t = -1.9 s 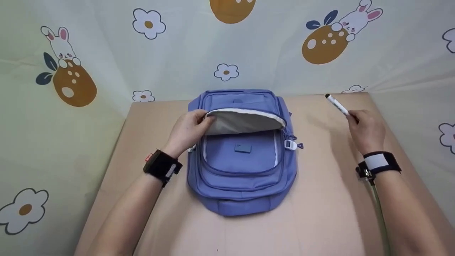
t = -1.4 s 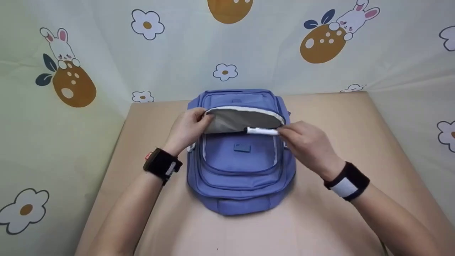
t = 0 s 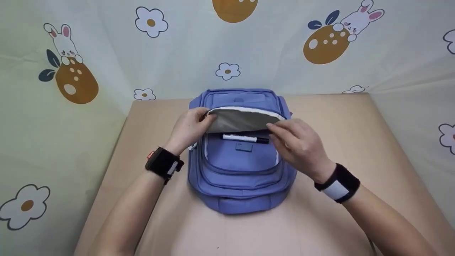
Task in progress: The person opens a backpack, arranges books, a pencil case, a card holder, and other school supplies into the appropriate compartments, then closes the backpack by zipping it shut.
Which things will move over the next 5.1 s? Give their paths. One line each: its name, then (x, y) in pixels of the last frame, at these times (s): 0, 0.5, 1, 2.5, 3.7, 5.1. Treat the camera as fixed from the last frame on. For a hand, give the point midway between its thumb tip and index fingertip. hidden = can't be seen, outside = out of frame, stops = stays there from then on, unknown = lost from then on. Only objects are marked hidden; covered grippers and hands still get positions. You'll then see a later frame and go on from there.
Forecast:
left hand: (209, 121) (211, 127) (219, 153) (262, 160) (263, 157) (246, 162)
right hand: (266, 131) (277, 127) (281, 150) (281, 131) (286, 158) (272, 177)

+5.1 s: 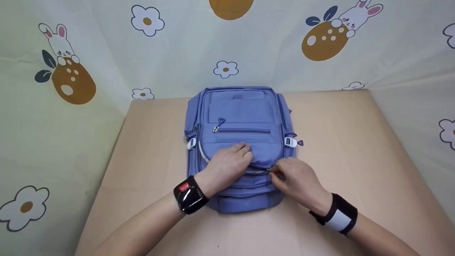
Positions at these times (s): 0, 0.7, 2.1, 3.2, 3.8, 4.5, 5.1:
left hand: (244, 160) (217, 164) (218, 165) (233, 179) (229, 175) (198, 167) (199, 167)
right hand: (271, 175) (273, 175) (262, 168) (263, 170) (258, 171) (258, 171) (226, 171)

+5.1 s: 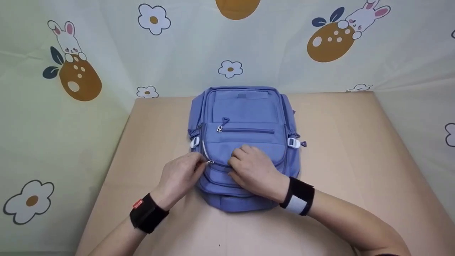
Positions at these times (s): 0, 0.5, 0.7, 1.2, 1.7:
left hand: (202, 166) (202, 164) (196, 157) (194, 149) (193, 149)
right hand: (229, 170) (229, 169) (228, 169) (228, 169) (213, 161)

